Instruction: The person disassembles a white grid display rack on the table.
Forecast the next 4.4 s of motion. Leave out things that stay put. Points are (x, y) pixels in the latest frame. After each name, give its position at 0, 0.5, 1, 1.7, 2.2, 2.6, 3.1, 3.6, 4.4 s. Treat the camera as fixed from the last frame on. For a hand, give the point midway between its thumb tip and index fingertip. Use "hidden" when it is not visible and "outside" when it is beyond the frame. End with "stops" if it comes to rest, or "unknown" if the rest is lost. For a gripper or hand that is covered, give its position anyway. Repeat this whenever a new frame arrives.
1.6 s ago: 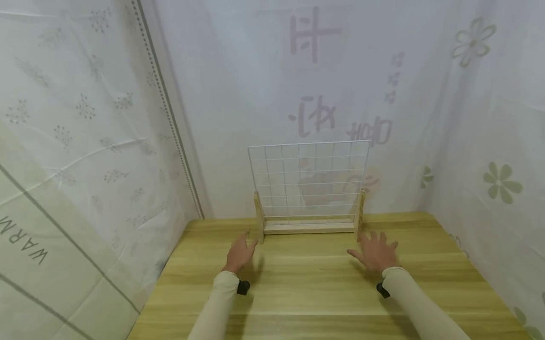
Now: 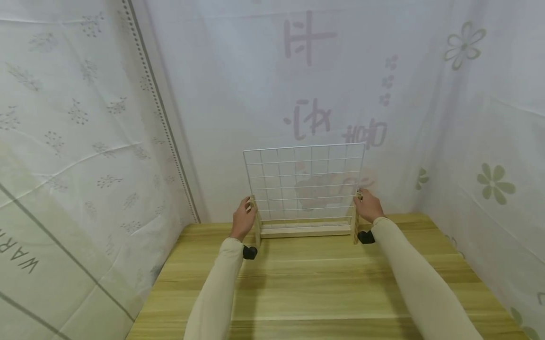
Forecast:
white wire grid panel: (305, 184) (306, 184) (304, 185) (302, 192) (299, 196) (297, 199) (295, 202) (291, 206) (284, 210)
wooden rack stand: (306, 230) (306, 229) (305, 231) (303, 237) (302, 242) (300, 244) (300, 247) (297, 252) (292, 256)
left hand: (247, 202) (249, 202) (246, 203) (242, 209) (240, 218) (237, 224) (235, 230) (233, 239) (228, 254)
right hand: (354, 193) (353, 193) (352, 195) (351, 196) (349, 197) (346, 198) (343, 198) (338, 197) (325, 197)

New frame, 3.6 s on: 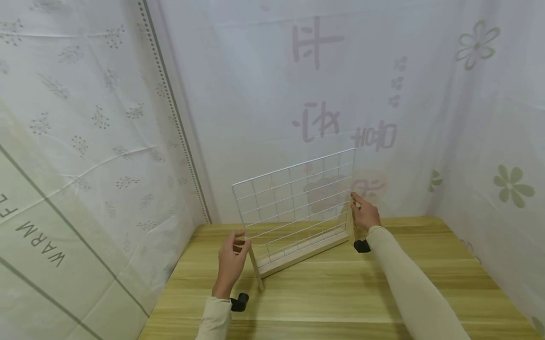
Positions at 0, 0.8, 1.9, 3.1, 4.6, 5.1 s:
white wire grid panel: (300, 207) (293, 211) (292, 211) (295, 211) (291, 184) (289, 168)
left hand: (242, 238) (238, 253) stops
right hand: (347, 198) (334, 199) (302, 218) (300, 214) (303, 190) (305, 172)

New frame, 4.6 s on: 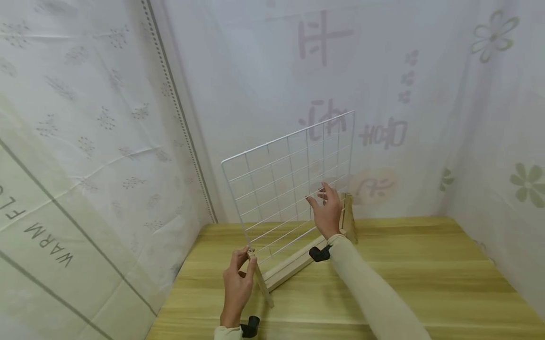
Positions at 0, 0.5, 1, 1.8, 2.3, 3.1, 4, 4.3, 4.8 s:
white wire grid panel: (297, 183) (295, 168) (313, 167) (335, 191) (355, 205) (369, 226) (376, 239) (377, 243) (378, 250)
left hand: (248, 255) (248, 256) (247, 256) (247, 257) (248, 258) (252, 264) (258, 285) (263, 290) (277, 292)
right hand: (310, 190) (311, 172) (326, 172) (349, 197) (367, 212) (381, 234) (388, 254) (389, 257) (388, 263)

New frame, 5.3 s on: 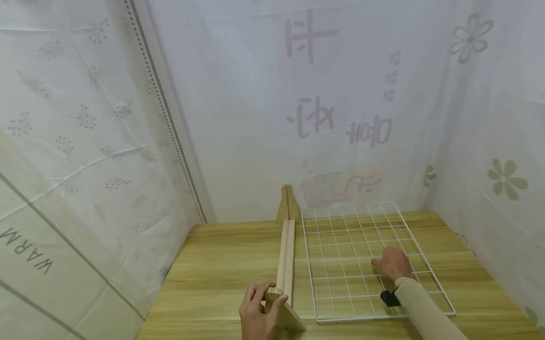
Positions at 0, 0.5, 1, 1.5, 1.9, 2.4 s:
white wire grid panel: (367, 254) (367, 258) (368, 260) (368, 263) stops

